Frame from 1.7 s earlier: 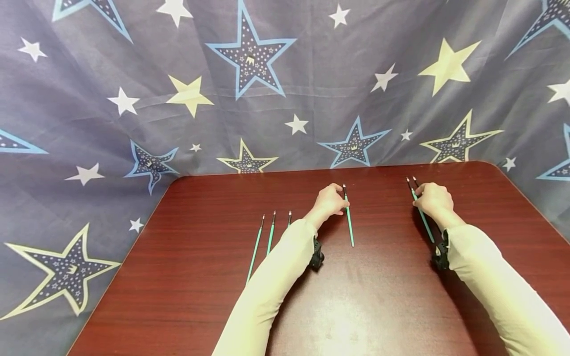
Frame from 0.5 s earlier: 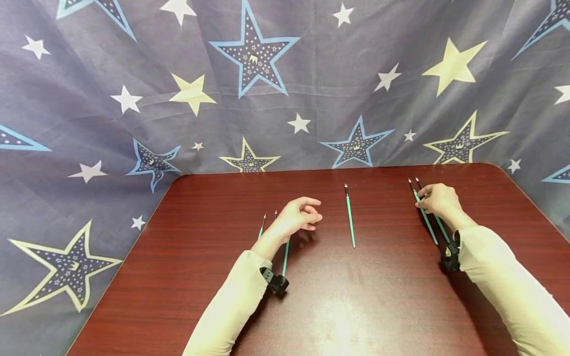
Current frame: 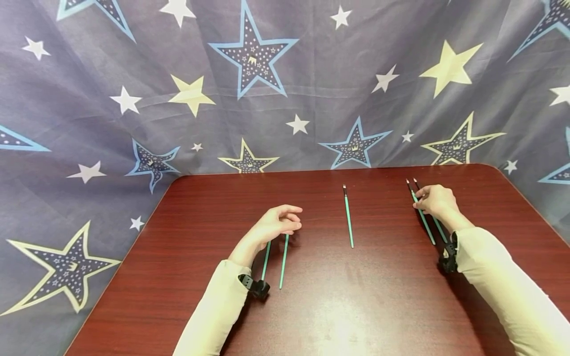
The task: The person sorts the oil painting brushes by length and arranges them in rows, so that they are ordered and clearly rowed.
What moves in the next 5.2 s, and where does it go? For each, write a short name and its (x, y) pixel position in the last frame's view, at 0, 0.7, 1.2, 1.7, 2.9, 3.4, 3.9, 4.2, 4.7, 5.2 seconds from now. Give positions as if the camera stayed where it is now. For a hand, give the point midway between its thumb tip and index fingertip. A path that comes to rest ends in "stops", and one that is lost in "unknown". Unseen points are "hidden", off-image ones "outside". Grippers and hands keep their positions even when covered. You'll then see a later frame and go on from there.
teal paintbrush: (286, 250) (286, 250) (286, 250) (285, 250) (287, 246) (301, 233) (317, 226) (327, 221) (335, 216) (337, 214)
left hand: (296, 218) (273, 217) (280, 231) (285, 234) (288, 228) (300, 215) (316, 207) (324, 203) (329, 199) (332, 200)

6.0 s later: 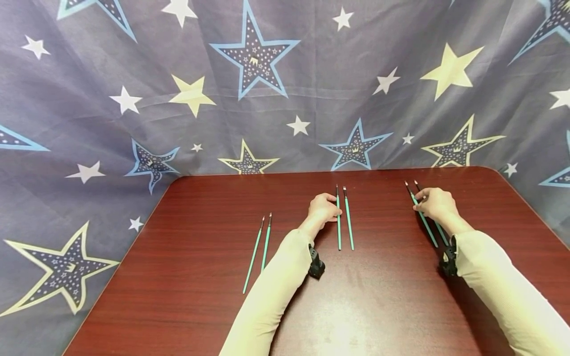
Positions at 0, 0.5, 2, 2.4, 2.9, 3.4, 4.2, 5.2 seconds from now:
left hand: (334, 206) (333, 207) (325, 210) (312, 213) (295, 222) (274, 223) (266, 231) (269, 235)

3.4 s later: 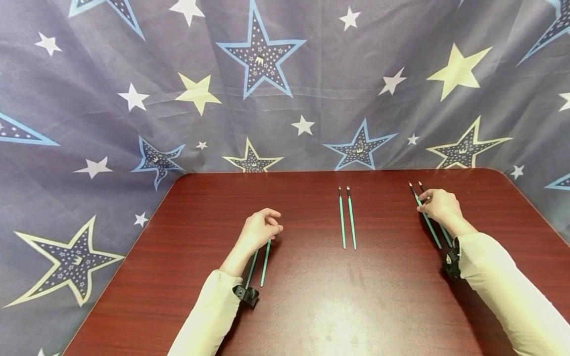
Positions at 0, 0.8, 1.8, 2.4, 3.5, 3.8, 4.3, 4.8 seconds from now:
teal paintbrush: (268, 249) (268, 249) (269, 247) (280, 241) (311, 223) (320, 218) (329, 214) (331, 216)
left hand: (277, 221) (269, 229) (272, 233) (281, 228) (309, 207) (317, 204) (325, 201) (327, 205)

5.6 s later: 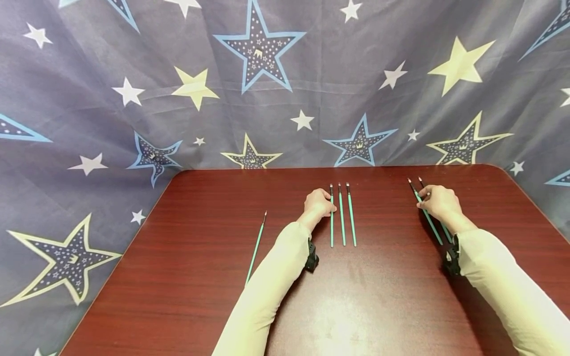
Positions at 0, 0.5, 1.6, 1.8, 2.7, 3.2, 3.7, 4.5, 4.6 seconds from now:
left hand: (328, 203) (327, 205) (320, 208) (315, 208) (291, 215) (274, 219) (262, 220) (254, 231) (255, 232)

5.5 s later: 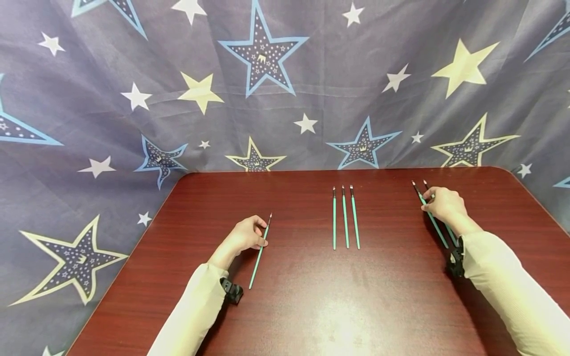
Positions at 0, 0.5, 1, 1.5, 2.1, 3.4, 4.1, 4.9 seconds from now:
thin teal paintbrush: (261, 251) (263, 248) (272, 238) (284, 225) (287, 216) stops
left hand: (262, 236) (263, 232) (271, 222) (282, 209) (284, 203) (285, 206) (284, 205) (272, 200)

